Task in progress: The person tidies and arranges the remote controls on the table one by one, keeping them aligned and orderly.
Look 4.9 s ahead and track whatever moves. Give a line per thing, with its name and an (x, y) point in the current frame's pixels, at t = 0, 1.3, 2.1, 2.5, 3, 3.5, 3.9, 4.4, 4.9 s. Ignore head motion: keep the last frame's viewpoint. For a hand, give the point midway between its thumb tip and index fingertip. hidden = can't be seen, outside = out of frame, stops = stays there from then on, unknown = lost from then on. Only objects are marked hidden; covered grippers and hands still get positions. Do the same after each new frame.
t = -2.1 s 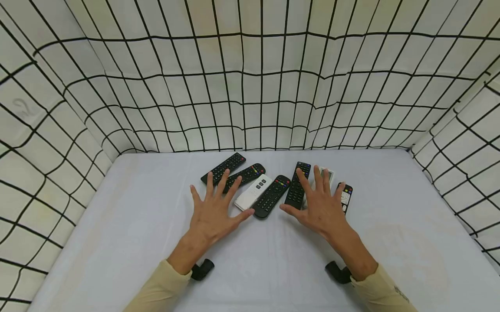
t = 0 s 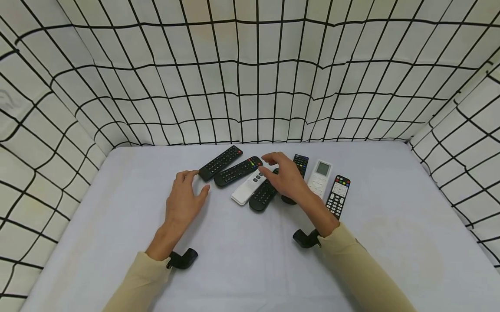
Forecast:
black rectangular remote control: (220, 163) (220, 163) (220, 163) (220, 163) (220, 163) (217, 164) (212, 163) (206, 165) (198, 170)
left hand: (193, 179) (191, 176) (192, 175) (193, 174) (194, 174) (194, 176) (190, 177) (187, 182) (180, 189)
right hand: (251, 163) (237, 150) (234, 146) (234, 148) (229, 151) (227, 153) (221, 151) (213, 151) (203, 155)

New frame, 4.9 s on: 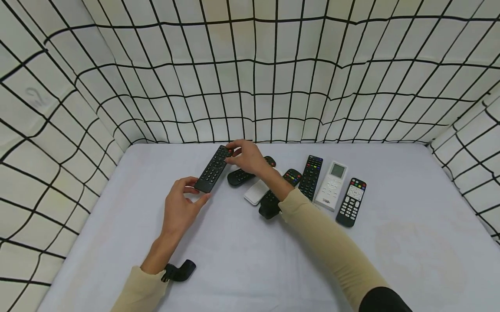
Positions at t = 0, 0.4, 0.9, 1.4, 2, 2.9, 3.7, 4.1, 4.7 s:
black rectangular remote control: (213, 169) (209, 171) (201, 176) (194, 179) (187, 183) (179, 187) stops
left hand: (195, 187) (193, 190) (186, 194) (180, 198) (174, 200) (164, 204) (163, 207) (163, 206) (173, 195)
right hand: (217, 154) (211, 156) (202, 161) (195, 166) (187, 170) (178, 175) (178, 175) (179, 173) (196, 159)

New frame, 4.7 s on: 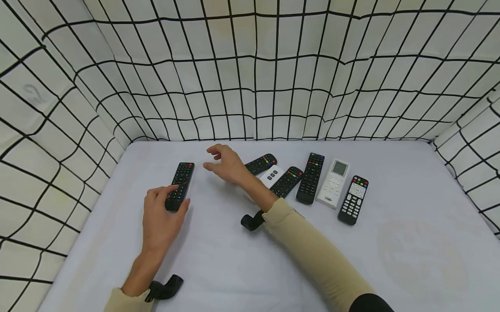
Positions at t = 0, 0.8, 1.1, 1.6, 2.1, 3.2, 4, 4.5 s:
left hand: (174, 194) (197, 186) (204, 183) (209, 181) (218, 180) (225, 177) (224, 180) (224, 184)
right hand: (197, 157) (230, 147) (240, 147) (253, 147) (262, 151) (263, 158) (258, 156) (253, 155)

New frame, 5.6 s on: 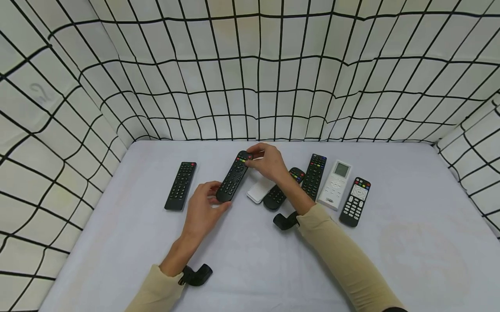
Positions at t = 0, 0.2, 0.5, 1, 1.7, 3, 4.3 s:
black rounded remote control: (234, 176) (231, 177) (227, 178) (219, 182) (211, 185) stops
left hand: (217, 194) (214, 194) (212, 196) (204, 199) (199, 200) (197, 200) (207, 192)
right hand: (237, 158) (235, 159) (229, 160) (220, 164) (210, 168) (207, 170) (226, 157)

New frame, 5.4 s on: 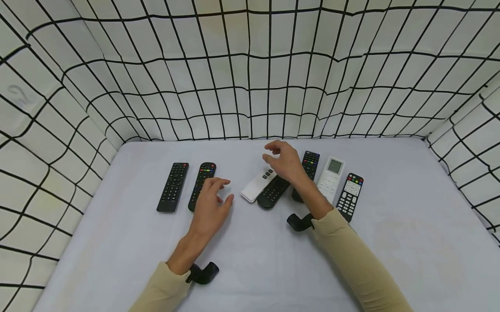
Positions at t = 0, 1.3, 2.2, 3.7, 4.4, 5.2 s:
slim white remote with three dark buttons: (259, 183) (259, 182) (257, 180) (251, 180) (243, 181) (236, 184)
left hand: (223, 190) (241, 190) (242, 190) (238, 193) (232, 194) (226, 197)
right hand: (255, 152) (263, 162) (258, 162) (248, 165) (241, 167) (232, 170)

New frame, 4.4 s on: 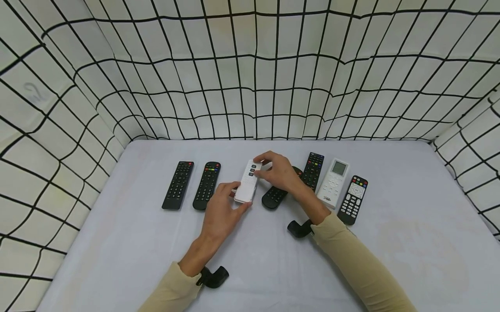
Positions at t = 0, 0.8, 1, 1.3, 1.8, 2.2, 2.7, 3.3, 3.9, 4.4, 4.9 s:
slim white remote with three dark buttons: (248, 180) (241, 183) (239, 183) stops
left hand: (237, 194) (230, 196) (228, 196) (227, 196) (225, 197) (225, 197) (225, 197) (239, 193) (253, 196) (259, 197) (262, 198)
right hand: (246, 167) (237, 170) (235, 170) (233, 171) (230, 173) (230, 174) (233, 170) (249, 163) (272, 160) (285, 162) (286, 165)

